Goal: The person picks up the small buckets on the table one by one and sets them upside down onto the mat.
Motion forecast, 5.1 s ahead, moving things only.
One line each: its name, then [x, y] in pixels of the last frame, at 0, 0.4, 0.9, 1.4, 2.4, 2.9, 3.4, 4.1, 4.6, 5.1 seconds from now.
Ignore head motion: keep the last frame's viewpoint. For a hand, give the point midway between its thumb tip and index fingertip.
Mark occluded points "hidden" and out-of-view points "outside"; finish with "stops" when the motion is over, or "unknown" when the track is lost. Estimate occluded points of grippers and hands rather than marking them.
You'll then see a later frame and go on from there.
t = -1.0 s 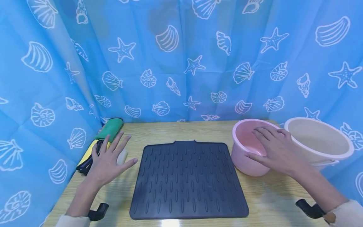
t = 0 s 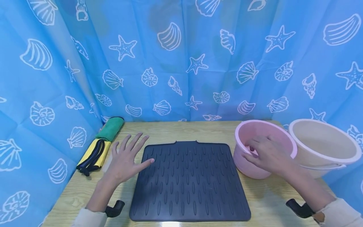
pink plastic bucket: [259, 149] [257, 146] [254, 145] [247, 142] [228, 140] [219, 139] [210, 138] [198, 136] [196, 138] [178, 137]
left hand: [155, 146] [159, 146] [167, 145] [177, 144] [184, 145] [187, 144] [190, 144] [183, 138] [178, 136] [160, 136]
right hand: [245, 150] [252, 147] [257, 144] [255, 142] [243, 139] [236, 137] [228, 133] [221, 130] [219, 130] [223, 147]

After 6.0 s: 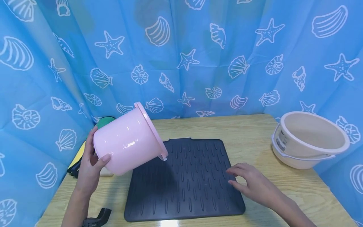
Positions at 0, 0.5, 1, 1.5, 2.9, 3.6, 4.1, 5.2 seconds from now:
pink plastic bucket: [129, 140] [111, 143] [107, 146] [110, 149] [139, 146] [150, 148] [153, 148] [158, 147]
left hand: [111, 139] [91, 141] [88, 140] [93, 138] [132, 130] [149, 127] [156, 127] [167, 127]
right hand: [228, 175] [231, 187] [232, 194] stops

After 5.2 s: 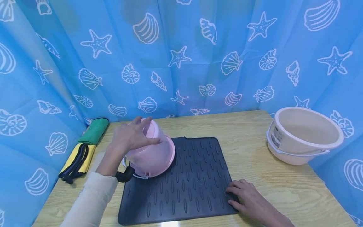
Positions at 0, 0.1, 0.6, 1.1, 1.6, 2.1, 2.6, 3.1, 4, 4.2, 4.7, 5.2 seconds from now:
left hand: [159, 127] [160, 127] [163, 128] [165, 129] [167, 130] [169, 131] [181, 141] [192, 156] [198, 171] [198, 173] [198, 176] [198, 178]

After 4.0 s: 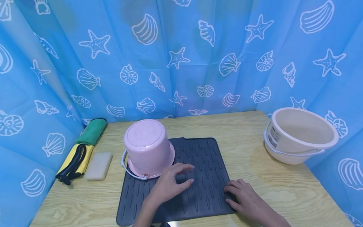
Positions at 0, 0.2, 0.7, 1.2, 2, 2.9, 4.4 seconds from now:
left hand: [197, 171] [196, 173] [197, 176] [196, 178] [196, 182] stops
right hand: [225, 192] [225, 192] [225, 192] [225, 192] [226, 188] [251, 152] [280, 133]

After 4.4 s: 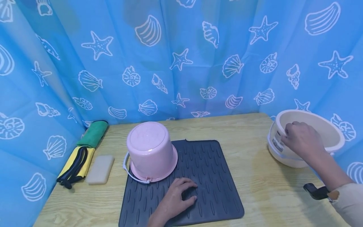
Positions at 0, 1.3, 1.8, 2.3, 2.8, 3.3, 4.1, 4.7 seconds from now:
beige plastic bucket: [304, 139] [259, 132] [249, 132] [243, 132] [238, 134] [234, 135] [226, 135] [221, 133]
left hand: [200, 188] [200, 188] [200, 188] [200, 188] [199, 187] [197, 167] [208, 134] [207, 129]
right hand: [285, 136] [271, 129] [266, 128] [264, 129] [261, 129] [260, 129] [252, 129] [249, 130]

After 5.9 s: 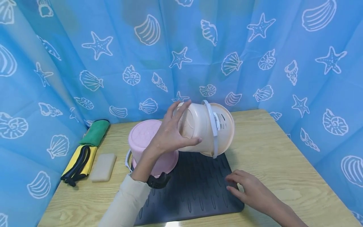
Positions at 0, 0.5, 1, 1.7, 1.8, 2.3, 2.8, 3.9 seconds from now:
beige plastic bucket: [205, 129] [203, 130] [203, 130] [202, 138] stops
left hand: [198, 119] [199, 119] [202, 119] [209, 123] [209, 124] [210, 124] [211, 123] [217, 124]
right hand: [227, 182] [222, 195] stops

